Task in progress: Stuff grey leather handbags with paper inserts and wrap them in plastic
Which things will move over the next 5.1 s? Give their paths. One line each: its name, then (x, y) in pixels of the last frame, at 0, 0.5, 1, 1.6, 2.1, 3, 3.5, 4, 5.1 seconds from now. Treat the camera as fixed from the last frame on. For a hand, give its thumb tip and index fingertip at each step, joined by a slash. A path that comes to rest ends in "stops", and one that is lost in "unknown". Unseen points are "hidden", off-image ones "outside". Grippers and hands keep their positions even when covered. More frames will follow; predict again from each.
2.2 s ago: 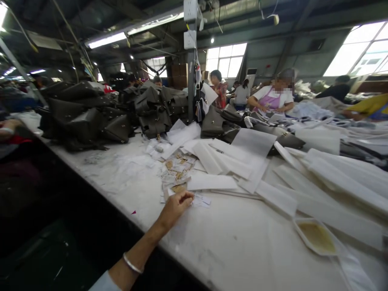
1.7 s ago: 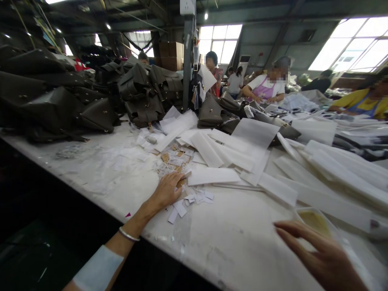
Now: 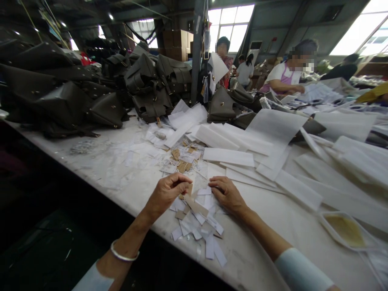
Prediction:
brown hang tag with string: (189, 189) (187, 193) (186, 198) (186, 147) (192, 120) (175, 146) (175, 146) (175, 146) hidden
left hand: (189, 184)/(192, 184) (185, 193)/(188, 192) (187, 192)/(187, 186) (189, 134)/(191, 123) (187, 110)/(183, 108) (170, 159)/(171, 160) (173, 166)/(173, 167) (163, 168)/(162, 169) (162, 149)/(161, 149)

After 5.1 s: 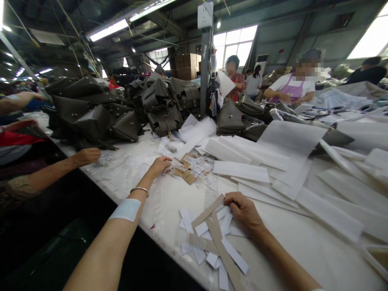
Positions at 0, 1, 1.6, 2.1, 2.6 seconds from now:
heap of brown tags and clear packets: (189, 170) (196, 177) (204, 184) (205, 183) (202, 185)
left hand: (174, 162)/(173, 161) (178, 171)/(178, 164) (185, 181)/(188, 178) (190, 162)/(194, 157) (200, 154)/(202, 156)
right hand: (234, 205)/(226, 205) (233, 204)/(225, 204) (233, 204)/(226, 204) (231, 201)/(225, 203) (228, 191)/(223, 184)

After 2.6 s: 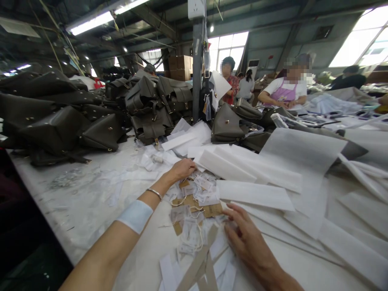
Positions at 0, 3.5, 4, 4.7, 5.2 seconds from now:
bunch of long white foam sheets: (247, 166) (288, 146) (269, 152) (264, 150) (243, 147)
small folded white foam piece: hidden (260, 182) (270, 200) (242, 173) (211, 167)
bunch of thin white wrapping sheets: (188, 139) (188, 139) (188, 139) (212, 140) (206, 136)
right hand: (228, 226)/(221, 214) (276, 188)/(274, 192) (282, 207)/(286, 212) (252, 180)/(253, 185) (220, 170)/(220, 171)

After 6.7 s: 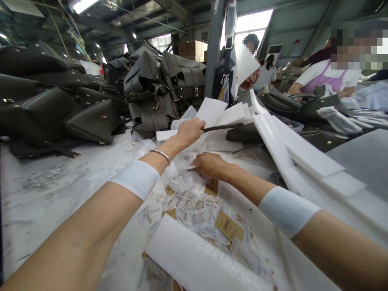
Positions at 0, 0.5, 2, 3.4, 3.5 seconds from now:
small folded white foam piece: (194, 167) (224, 169) (177, 218) stops
dark grey leather strap: (222, 127) (199, 164) stops
bunch of thin white wrapping sheets: (212, 117) (206, 125) (198, 128) stops
clear plastic scraps: (138, 150) (138, 150) hidden (118, 141) (118, 141)
left hand: (201, 131)/(202, 130) (181, 146)/(181, 143) unknown
right hand: (200, 169)/(196, 169) (235, 171)/(233, 174) (193, 229)/(179, 216) (198, 225)/(182, 214) (198, 226)/(182, 214)

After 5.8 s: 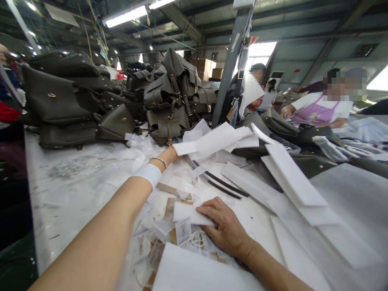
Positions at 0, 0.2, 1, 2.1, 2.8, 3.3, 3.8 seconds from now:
bunch of thin white wrapping sheets: (215, 141) (214, 140) (215, 145) (215, 145) (215, 145) (215, 145) (234, 148)
clear plastic scraps: (141, 145) (141, 145) (141, 145) (141, 145) (141, 145) (144, 144) (201, 164)
left hand: (186, 156)/(189, 152) (192, 156)/(191, 150) (183, 167)/(181, 168) (178, 191)/(178, 196) (143, 160)/(131, 145) (159, 157)/(158, 153) (199, 183)/(203, 176)

